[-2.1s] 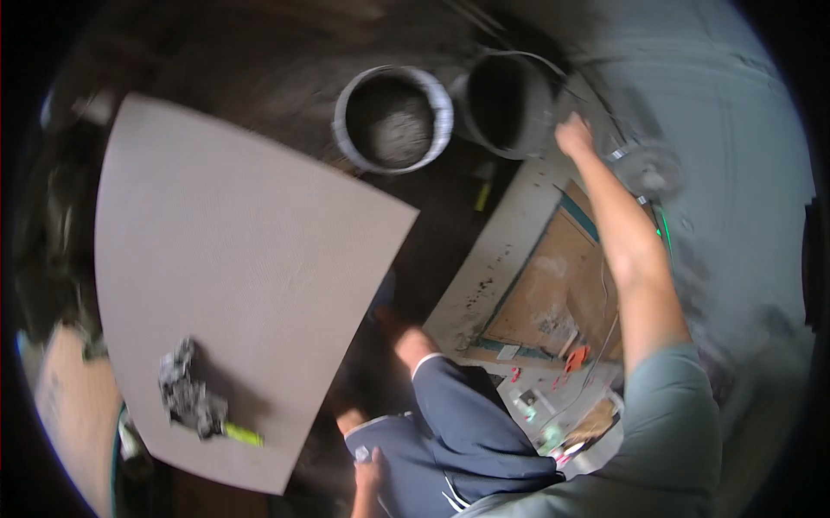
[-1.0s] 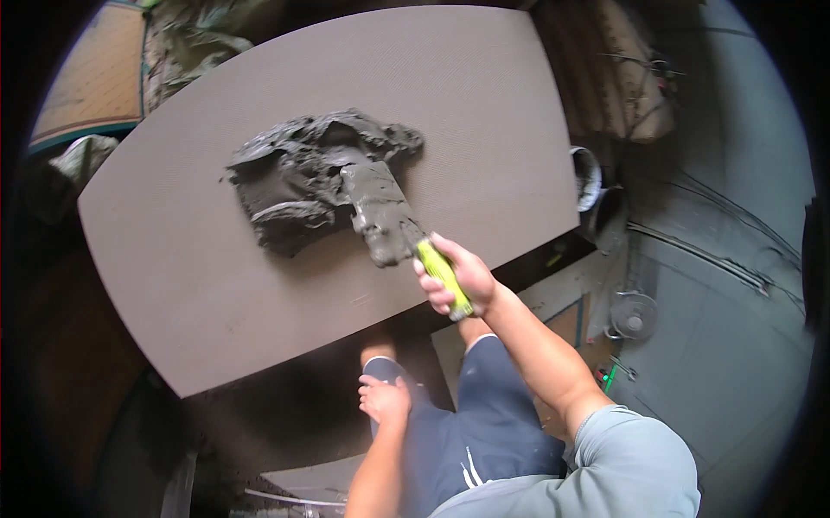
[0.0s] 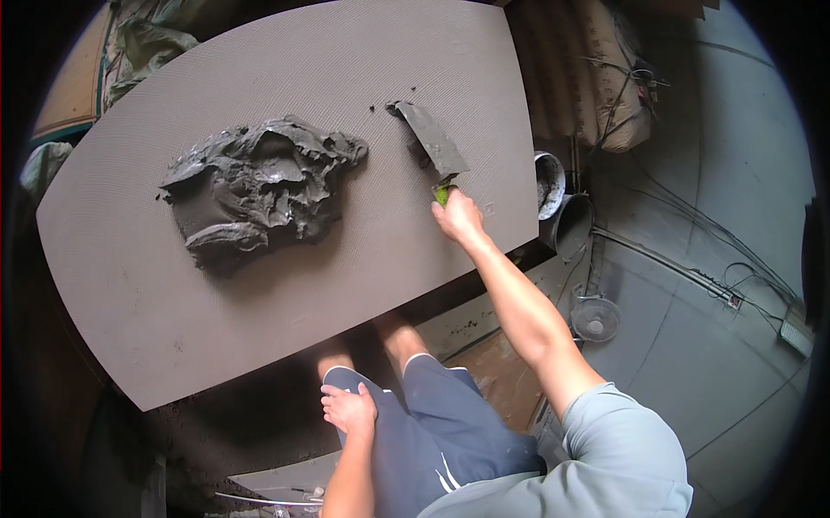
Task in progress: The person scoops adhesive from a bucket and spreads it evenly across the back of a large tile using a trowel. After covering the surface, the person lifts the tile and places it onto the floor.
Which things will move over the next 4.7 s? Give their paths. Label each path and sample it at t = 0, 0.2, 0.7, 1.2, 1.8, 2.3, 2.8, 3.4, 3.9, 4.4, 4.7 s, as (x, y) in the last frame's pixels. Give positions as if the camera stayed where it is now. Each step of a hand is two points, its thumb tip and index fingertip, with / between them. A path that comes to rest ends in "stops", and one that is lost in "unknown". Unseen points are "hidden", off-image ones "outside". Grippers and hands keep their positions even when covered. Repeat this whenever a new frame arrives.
trowel with lime-green handle: (437, 153) (461, 155) (469, 154) (472, 160) (447, 166) (219, 239) (169, 325) (351, 194) (148, 353) (407, 207) (300, 235)
left hand: (362, 388)/(321, 389) (360, 390)/(319, 392) (357, 384)/(316, 389) (339, 397)/(300, 408) (315, 408)/(291, 420) (297, 413)/(279, 420) stops
right hand: (436, 203)/(452, 195) (442, 202)/(460, 199) (450, 201)/(465, 197) (460, 195)/(475, 200) (445, 206)/(450, 212) (242, 244)/(249, 276) (220, 338)/(234, 319) (363, 206)/(358, 237) (194, 365)/(212, 355) (402, 241)/(425, 241) (321, 259)/(333, 280)

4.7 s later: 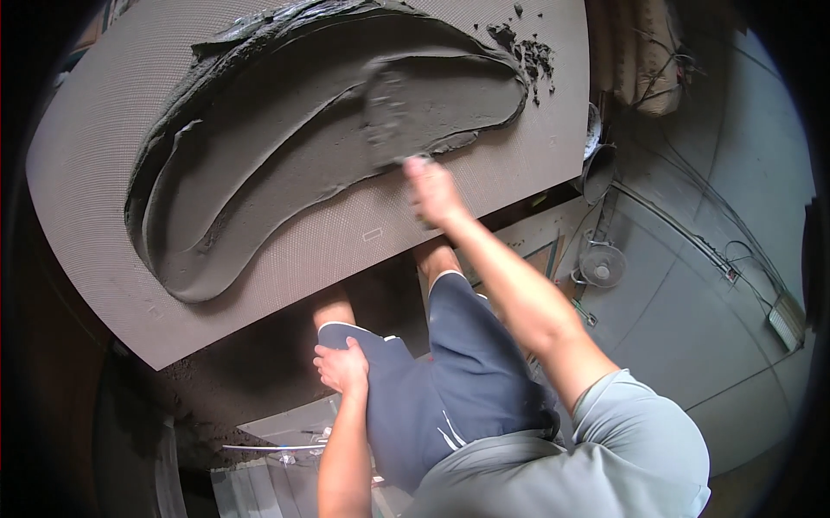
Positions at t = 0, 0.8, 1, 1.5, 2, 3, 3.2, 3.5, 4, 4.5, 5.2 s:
trowel with lime-green handle: (392, 132) (502, 113) (374, 152) (171, 309) (227, 224) (153, 230) (191, 221) (329, 28) (291, 16) outside (184, 173)
right hand: (406, 163)/(411, 188) (483, 137)/(491, 154) (382, 181)/(390, 204) (190, 338)/(210, 325) (260, 258)/(276, 237) (164, 252)/(188, 246) (220, 252)/(236, 220) (337, 58)/(373, 58) (296, 21)/(296, 66) (349, 10)/(377, 28) (198, 198)/(226, 213)

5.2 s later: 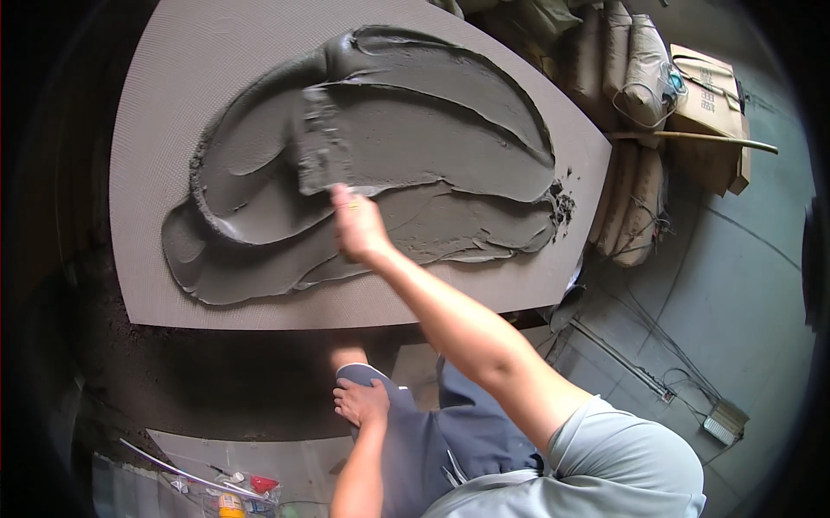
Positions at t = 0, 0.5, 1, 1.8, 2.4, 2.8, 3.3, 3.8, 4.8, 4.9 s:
trowel with lime-green handle: (328, 158) (272, 233) (333, 52) (244, 55) (209, 206) (212, 30) outside outside outside outside
left hand: (371, 383)/(341, 384) (367, 380)/(340, 383) (363, 382)/(335, 386) (367, 390)/(340, 390) (362, 383)/(338, 383) (363, 381)/(337, 382) (356, 381)/(330, 381) stops
right hand: (334, 187)/(337, 217) (300, 259)/(318, 228) (333, 76)/(366, 86) (259, 50)/(264, 86) (239, 226)/(259, 194) (223, 44)/(266, 32) outside/(289, 3) outside/(293, 2) outside/(280, 5) outside

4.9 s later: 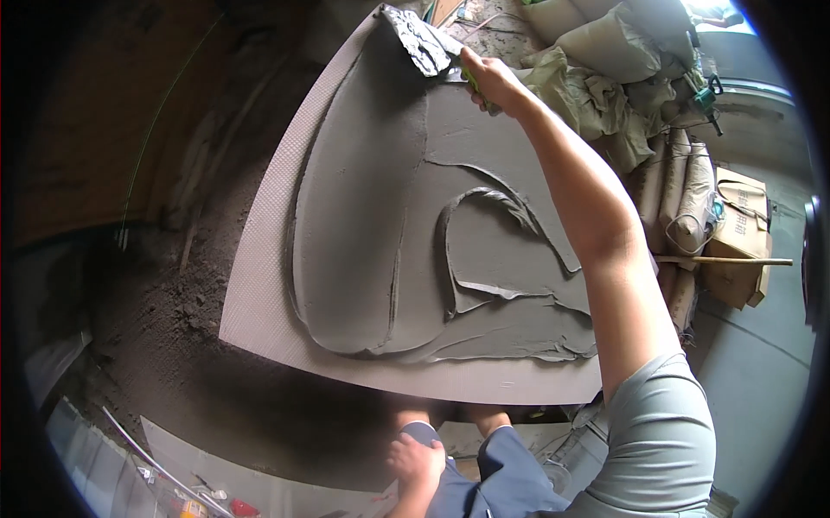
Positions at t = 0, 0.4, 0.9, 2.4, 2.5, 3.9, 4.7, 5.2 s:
trowel with lime-green handle: (432, 51) (395, 83) (340, 186) (303, 277) (300, 284) (322, 366) (279, 396) (429, 319)
left hand: (430, 443)/(403, 440) (433, 443)/(404, 440) (438, 443)/(409, 439) (441, 444)/(414, 442) (441, 443)/(415, 442) (444, 443)/(421, 445) (440, 445)/(416, 444) (426, 449)/(399, 448)
right hand: (461, 50)/(472, 83) (426, 81)/(443, 111) (371, 192)/(394, 204) (328, 298)/(357, 293) (326, 308)/(355, 301) (346, 397)/(363, 383) (303, 419)/(318, 404) (446, 358)/(461, 344)

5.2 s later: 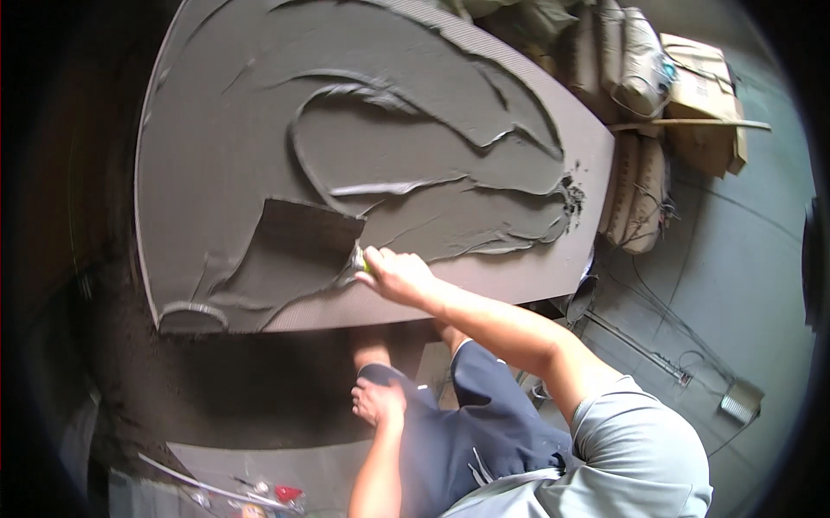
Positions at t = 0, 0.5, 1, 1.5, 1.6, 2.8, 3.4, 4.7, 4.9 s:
trowel with lime-green handle: (328, 240) (488, 104) (335, 88) (537, 114) (508, 107) (486, 98) (590, 113) (541, 103) (475, 69)
left hand: (390, 380)/(363, 384) (395, 378)/(368, 383) (408, 382)/(380, 387) (410, 380)/(382, 385) (407, 381)/(381, 387) (407, 381)/(381, 387) (414, 378)/(387, 384) (408, 382)/(379, 389) (406, 381)/(377, 388)
right hand: (359, 275)/(373, 256) (500, 122)/(497, 139) (351, 106)/(357, 117) (537, 122)/(523, 140) (514, 119)/(496, 142) (498, 111)/(483, 135) (589, 117)/(582, 132) (554, 124)/(544, 129) (491, 92)/(478, 99)

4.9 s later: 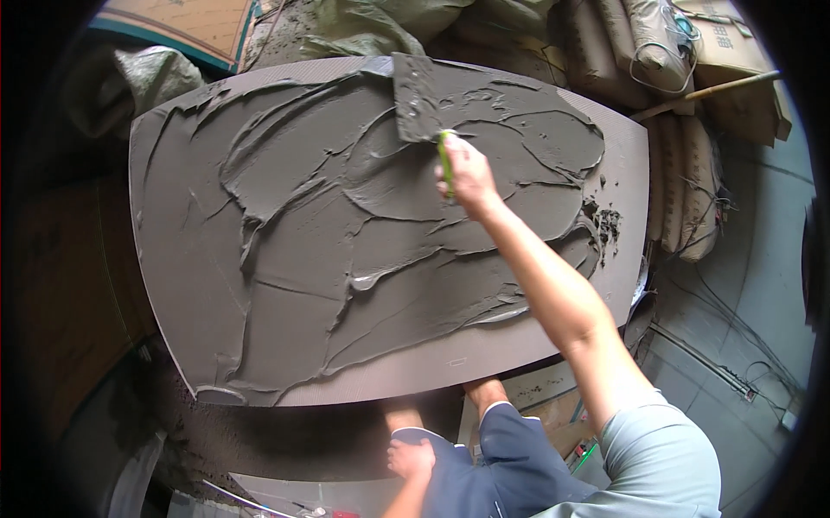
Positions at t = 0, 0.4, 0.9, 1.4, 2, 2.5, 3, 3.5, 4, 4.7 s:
trowel with lime-green handle: (423, 114) (254, 177) (464, 55) (237, 129) (255, 107) (247, 278) (556, 156) (545, 96) (595, 82) (552, 74)
left hand: (423, 441)/(395, 446) (408, 440)/(381, 443) (400, 439)/(374, 440) (393, 440)/(369, 440) (396, 439)/(373, 442) (390, 440)/(365, 441) (401, 437)/(372, 439) (417, 439)/(388, 443) (435, 439)/(406, 445) (434, 440)/(405, 445)
right hand: (447, 138)/(440, 149) (274, 188)/(291, 190) (466, 67)/(482, 78) (251, 131)/(275, 134) (276, 105)/(303, 125) (268, 291)/(293, 275) (561, 175)/(557, 195) (562, 107)/(559, 131) (615, 111)/(617, 106) (568, 102)/(573, 102)

